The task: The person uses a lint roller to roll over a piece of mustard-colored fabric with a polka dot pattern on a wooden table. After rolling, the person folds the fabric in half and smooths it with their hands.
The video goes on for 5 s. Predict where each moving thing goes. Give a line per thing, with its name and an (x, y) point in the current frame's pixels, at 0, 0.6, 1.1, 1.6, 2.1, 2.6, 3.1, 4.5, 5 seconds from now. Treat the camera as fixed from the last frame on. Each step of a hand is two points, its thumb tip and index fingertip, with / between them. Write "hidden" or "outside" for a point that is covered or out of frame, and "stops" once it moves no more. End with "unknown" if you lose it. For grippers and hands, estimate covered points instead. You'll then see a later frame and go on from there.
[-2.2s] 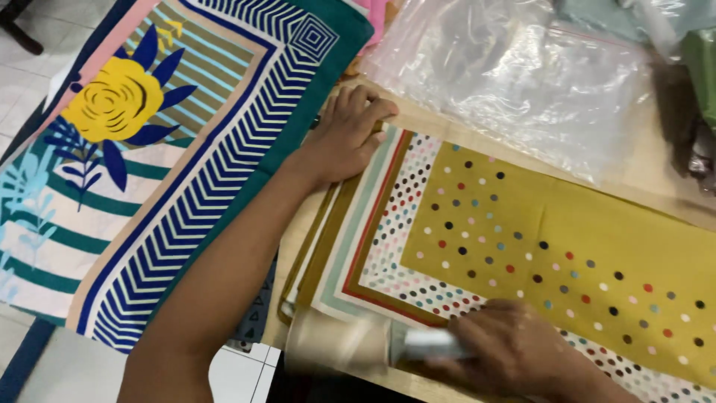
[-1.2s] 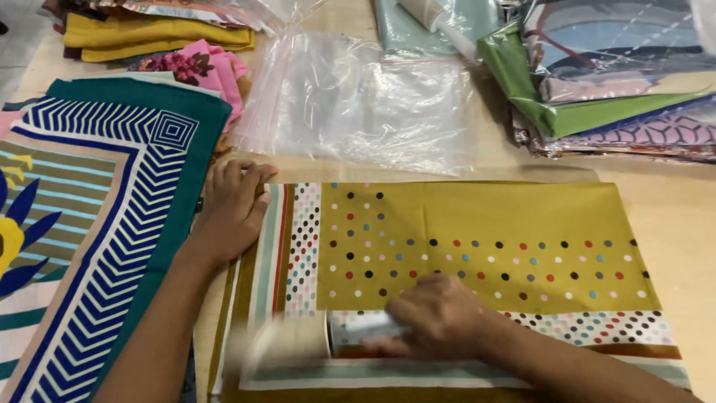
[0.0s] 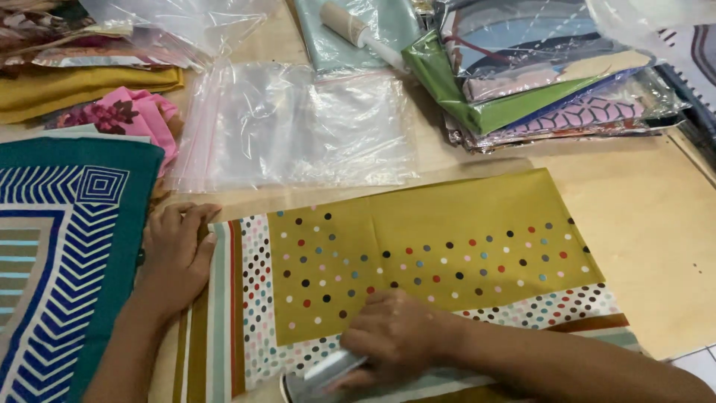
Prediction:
lint roller with grey-white handle: (311, 378) (293, 402) outside outside (288, 367) (294, 343) (294, 391) (262, 381) (405, 273)
left hand: (209, 237)/(215, 209) (209, 236)/(214, 209) (209, 235)/(214, 209) (212, 234)/(215, 188) (209, 238)/(223, 190) (205, 231)/(235, 190) (232, 236)/(230, 228) (220, 231)/(213, 243) (333, 238)/(320, 249)
right hand: (334, 388)/(361, 357) (336, 396)/(349, 363) outside/(355, 364) outside/(352, 362) (325, 366)/(356, 343) (334, 345)/(358, 327) (332, 381)/(348, 356) (310, 381)/(346, 357) (453, 270)/(451, 265)

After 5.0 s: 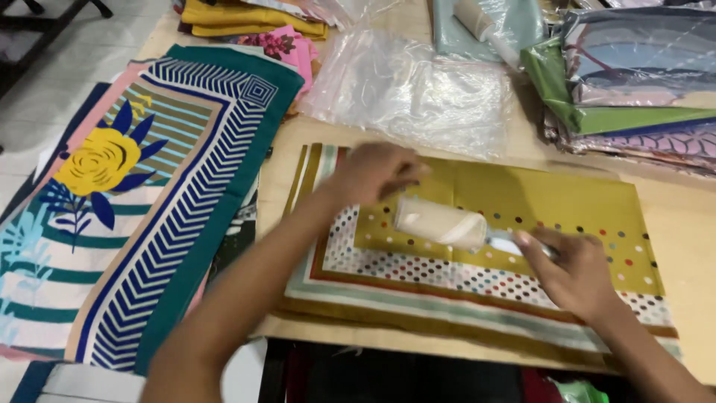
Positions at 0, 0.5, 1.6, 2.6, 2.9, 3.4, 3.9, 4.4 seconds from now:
lint roller with grey-white handle: (472, 231) (483, 304) (655, 334) outside (590, 331) (647, 330) (693, 337) outside
left hand: (425, 178)/(410, 185) (444, 185)/(426, 192) (466, 246)/(445, 223) (427, 273)/(417, 256) (428, 274)/(417, 256) (426, 271)/(416, 256) (423, 273)/(409, 254) (428, 249)/(403, 214)
right hand: (520, 235)/(516, 238) (530, 264)/(530, 292) outside/(641, 402) outside outside/(620, 371) (661, 402)/(686, 366) outside outside

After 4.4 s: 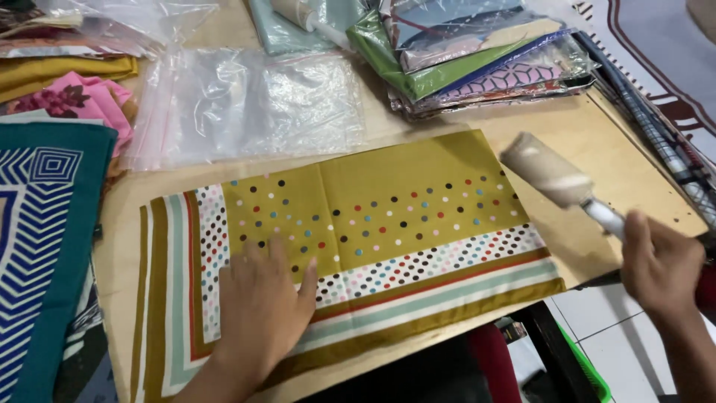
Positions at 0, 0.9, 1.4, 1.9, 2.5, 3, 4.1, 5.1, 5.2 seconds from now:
lint roller with grey-white handle: (574, 190) (519, 193) (540, 149) (514, 191) (542, 155) (511, 193) (520, 153) (504, 175) (518, 156)
left hand: (314, 264)/(277, 237) (275, 208)/(267, 201) stops
right hand: (635, 212)/(647, 262) (583, 174)/(573, 208) (606, 159)/(585, 200) (580, 169)/(560, 201) (589, 198)/(597, 187) (531, 197)/(551, 211) (544, 176)/(568, 202) (534, 190)/(555, 203) (543, 173)/(572, 204)

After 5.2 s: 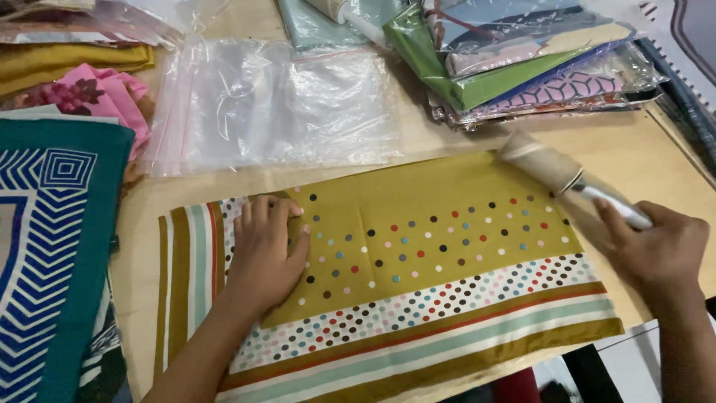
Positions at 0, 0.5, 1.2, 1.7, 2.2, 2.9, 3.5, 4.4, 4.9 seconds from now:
lint roller with grey-white handle: (569, 179) (566, 197) (556, 193) (584, 165) (556, 193) (563, 172) (563, 173) (581, 164) (558, 181)
right hand: (599, 200)/(629, 237) (601, 212)/(623, 242) (592, 207)/(617, 245) (614, 193)/(630, 226) (593, 206)/(608, 241) (599, 201)/(627, 236) (602, 200)/(631, 234) (620, 194)/(649, 241) (605, 206)/(626, 239)

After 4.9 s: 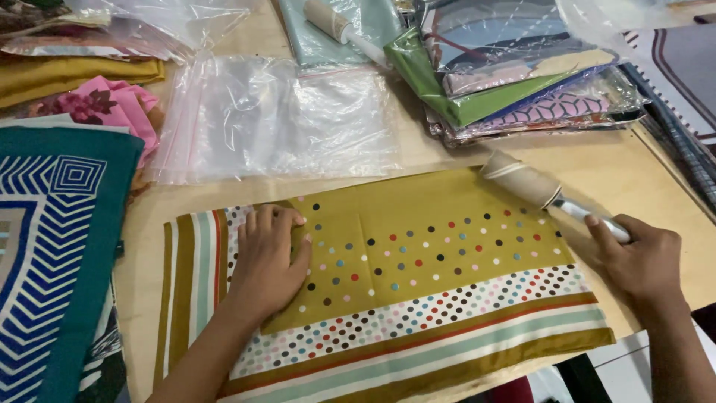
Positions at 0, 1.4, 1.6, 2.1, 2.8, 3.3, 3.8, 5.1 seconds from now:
lint roller with grey-white handle: (548, 195) (557, 198) (565, 181) (548, 195) (571, 180) (554, 189) (551, 200) (545, 197)
right hand: (593, 219)/(614, 251) (603, 219)/(619, 255) (606, 208)/(628, 253) (595, 218)/(612, 250) (606, 210)/(624, 250) (591, 221)/(600, 235) (588, 225)/(599, 248) (589, 222)/(611, 250)

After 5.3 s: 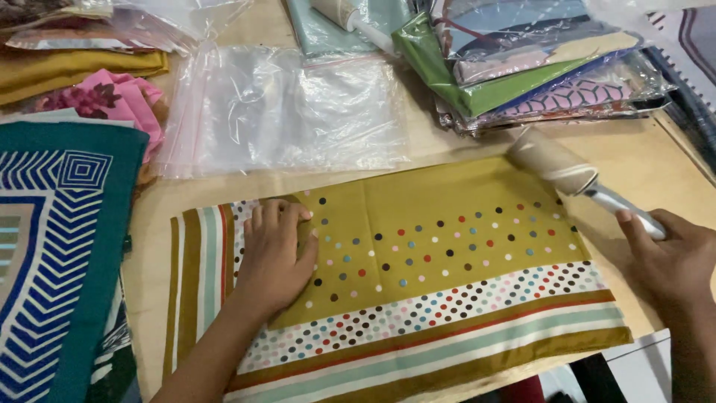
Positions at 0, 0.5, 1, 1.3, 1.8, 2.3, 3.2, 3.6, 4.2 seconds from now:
lint roller with grey-white handle: (582, 180) (589, 171) (615, 157) (406, 115) (356, 121) stops
mustard polka dot fabric: (383, 278) (383, 278) (383, 278) (383, 278) (383, 278) (383, 278) (379, 258) (394, 302) (286, 323)
left hand: (311, 235)/(306, 222) (313, 234)/(306, 221) (311, 234)/(303, 221) (309, 230)/(301, 222) (269, 214)/(268, 195) (298, 221)/(306, 182) (531, 160)/(532, 161) (470, 87)/(458, 105) (201, 210)/(200, 220)
right hand: (625, 209)/(637, 243) (629, 203)/(641, 240) (645, 207)/(646, 222) (460, 145)/(481, 163) (402, 150)/(393, 125) (581, 253)/(609, 241) (591, 307)/(598, 293) (555, 355)/(564, 334) outside

